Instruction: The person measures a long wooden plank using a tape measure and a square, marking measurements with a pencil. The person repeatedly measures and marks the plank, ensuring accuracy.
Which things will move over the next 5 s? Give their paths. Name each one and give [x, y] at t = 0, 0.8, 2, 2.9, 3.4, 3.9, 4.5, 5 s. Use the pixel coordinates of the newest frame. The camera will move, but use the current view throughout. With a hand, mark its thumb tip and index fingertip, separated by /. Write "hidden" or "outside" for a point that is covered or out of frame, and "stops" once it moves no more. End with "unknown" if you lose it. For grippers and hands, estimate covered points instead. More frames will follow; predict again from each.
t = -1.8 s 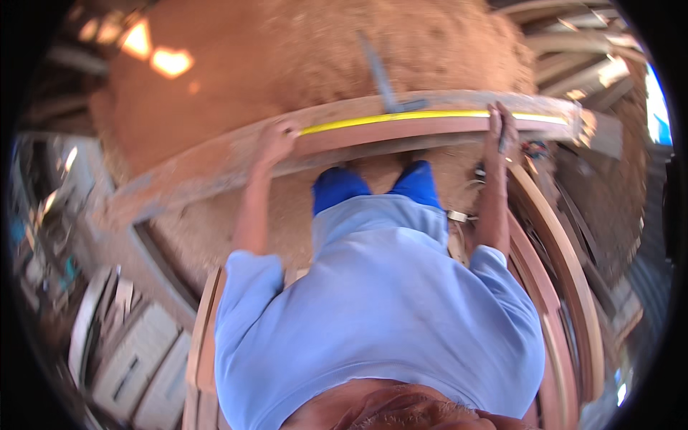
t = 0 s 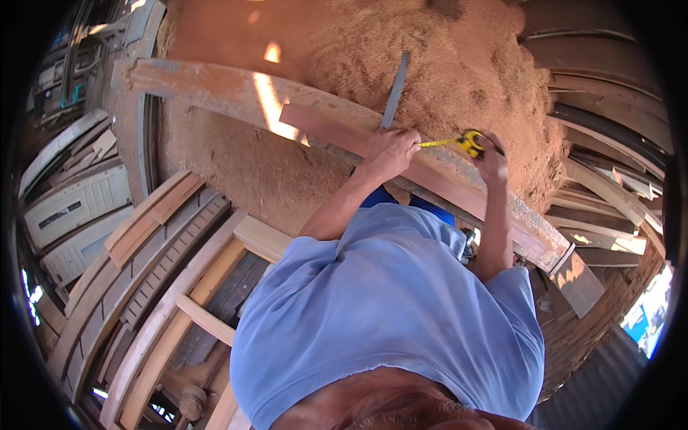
yellow tape measure: [469, 143] [259, 105] [247, 116] stops
metal try square: [394, 97] [394, 97] [370, 108] [337, 104] stops
black pencil: [492, 143] [411, 112] [349, 141] [344, 99] [343, 99] [342, 100] [344, 96] [347, 88]
left hand: [415, 149]/[413, 142] [265, 100]/[256, 104] [344, 147]/[349, 144] [334, 139]/[335, 129] stops
right hand: [479, 138]/[478, 133] [410, 122]/[413, 118] [350, 154]/[355, 140] [339, 111]/[343, 116] [339, 112]/[342, 116] [338, 112]/[339, 116] [341, 107]/[347, 114] [337, 91]/[341, 93]

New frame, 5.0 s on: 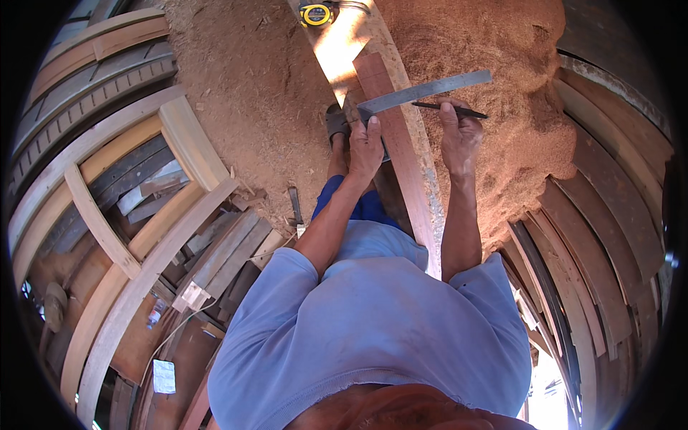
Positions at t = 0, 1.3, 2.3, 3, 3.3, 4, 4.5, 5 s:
black pencil: [450, 110] [427, 80] [425, 76] [417, 82] [447, 69] [432, 87] [447, 89] [442, 84]
left hand: [373, 117]/[380, 112] [374, 117]/[381, 122] [372, 118]/[379, 125] [371, 117]/[379, 125] [373, 118]/[378, 126] [376, 124]/[382, 131] [376, 123]/[384, 125] [376, 123]/[383, 125]
right hand: [443, 104]/[437, 104] [414, 83]/[413, 81] [413, 80]/[415, 75] [407, 87]/[406, 85] [430, 72]/[426, 75] [428, 94]/[429, 93] [437, 88]/[434, 87] [430, 83]/[425, 83]

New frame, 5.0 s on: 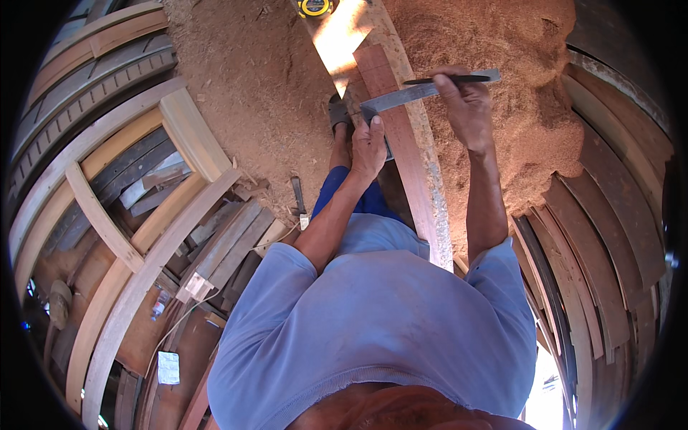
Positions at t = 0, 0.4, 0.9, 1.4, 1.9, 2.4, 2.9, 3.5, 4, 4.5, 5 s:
yellow tape measure: [315, 6] [315, 6] [315, 6] [315, 6] [315, 6] [315, 6] [315, 6] [320, 3] [248, 98] [306, 126] [347, 163]
metal try square: [412, 94] [409, 95] [412, 94] [411, 92] [406, 111] [473, 143] [433, 52] outside outside outside outside
black pencil: [447, 78] [419, 81] [406, 82] [402, 82] [444, 109] [454, 153] [394, 62] [331, 28] [288, 12] [321, 108] [347, 141]
left hand: [378, 117]/[385, 118] [378, 117]/[384, 114] [378, 116]/[384, 123] [377, 115]/[384, 121] [384, 138]/[387, 137] [405, 171]/[417, 134] [312, 143]/[323, 114] [324, 38]/[331, 10] [256, 94]/[265, 88] [307, 140]/[314, 115] [341, 155]/[334, 143]
right hand: [435, 77]/[429, 77] [407, 84]/[406, 82] [393, 88]/[390, 88] [389, 89]/[388, 88] [437, 118]/[438, 116] [440, 156]/[437, 166] [387, 70]/[401, 76] [337, 1]/outside [292, 24]/[305, 21] [310, 116]/[318, 117] [322, 163]/[348, 151]

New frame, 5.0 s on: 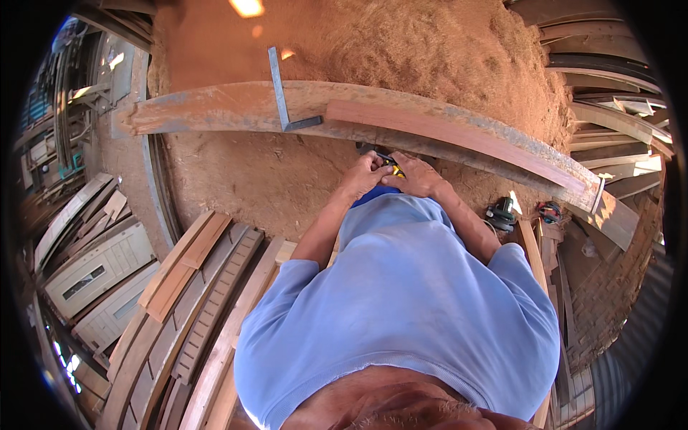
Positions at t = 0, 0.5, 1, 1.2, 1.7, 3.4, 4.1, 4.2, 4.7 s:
yellow tape measure: [391, 167] [402, 116] [401, 110] [402, 111] [405, 111] stops
black pencil: [385, 158] [486, 128] [486, 132] [488, 132] stops
left hand: [391, 168]/[382, 168] [302, 110]/[296, 111] [330, 101]/[330, 96] [337, 101]/[335, 98] stops
right hand: [384, 183]/[395, 163] [478, 133]/[490, 131] [478, 135]/[491, 136] stops

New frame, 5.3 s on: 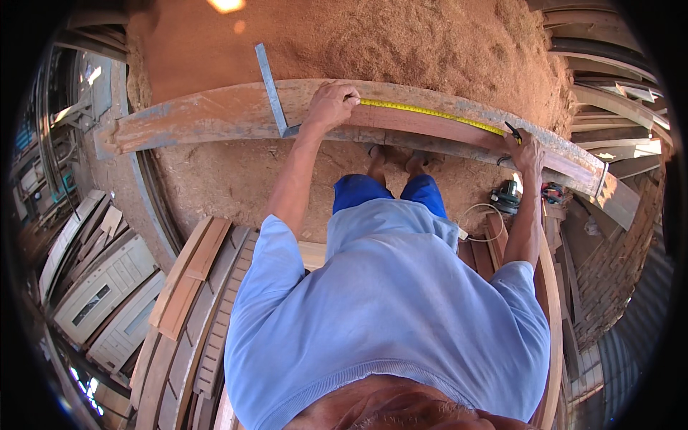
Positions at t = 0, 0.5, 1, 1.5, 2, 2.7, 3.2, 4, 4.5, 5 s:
yellow tape measure: [436, 113] [436, 112] [435, 112] [435, 113] [436, 113] [431, 99] [427, 87] [434, 82] [434, 121] [438, 115]
black pencil: [513, 131] [512, 131] [513, 129] [513, 130] [512, 128] [511, 124] [504, 117] [510, 122] [507, 131] [513, 133]
left hand: [359, 101]/[354, 97] [359, 100]/[354, 98] [360, 101]/[354, 97] [359, 101]/[355, 97] [359, 101]/[355, 98] [391, 427]/[433, 424] outside [338, 123]/[323, 116] [353, 108]/[350, 86] [355, 101]/[354, 97]

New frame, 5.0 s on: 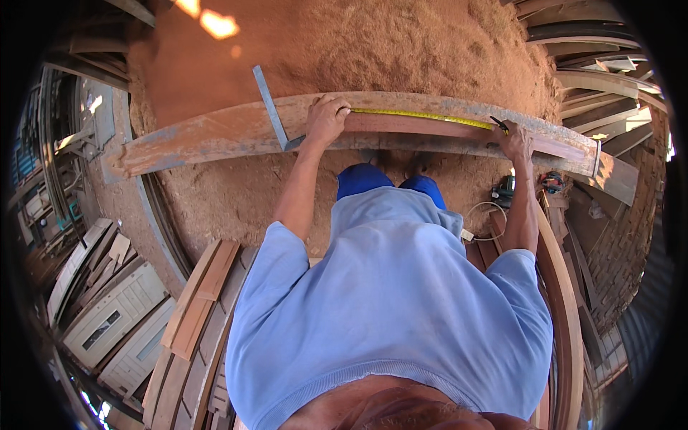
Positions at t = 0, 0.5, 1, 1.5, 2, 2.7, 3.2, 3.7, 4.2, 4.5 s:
yellow tape measure: [426, 115] [426, 116] [425, 118] [426, 118] [430, 118] [499, 132] [503, 138] [494, 135] [466, 124] [446, 121]
black pencil: [500, 124] [499, 124] [499, 125] [500, 125] [497, 115] [585, 142] [583, 146] [574, 128] [473, 104] [465, 115]
left hand: [348, 111]/[346, 107] [350, 111]/[348, 109] [349, 114]/[347, 112] [350, 115]/[347, 113] [340, 115]/[337, 110] [308, 121]/[307, 114] [300, 121]/[303, 113] [300, 123]/[303, 114] [333, 109]/[329, 104] [346, 117]/[339, 113]
right hand: [493, 128]/[500, 126] [493, 129]/[502, 127] [494, 131]/[501, 128] [495, 131]/[503, 129] [488, 129]/[504, 124] [574, 155]/[585, 153] [574, 160]/[582, 158] [570, 135]/[572, 139] [476, 114]/[479, 107] [466, 124]/[469, 116]

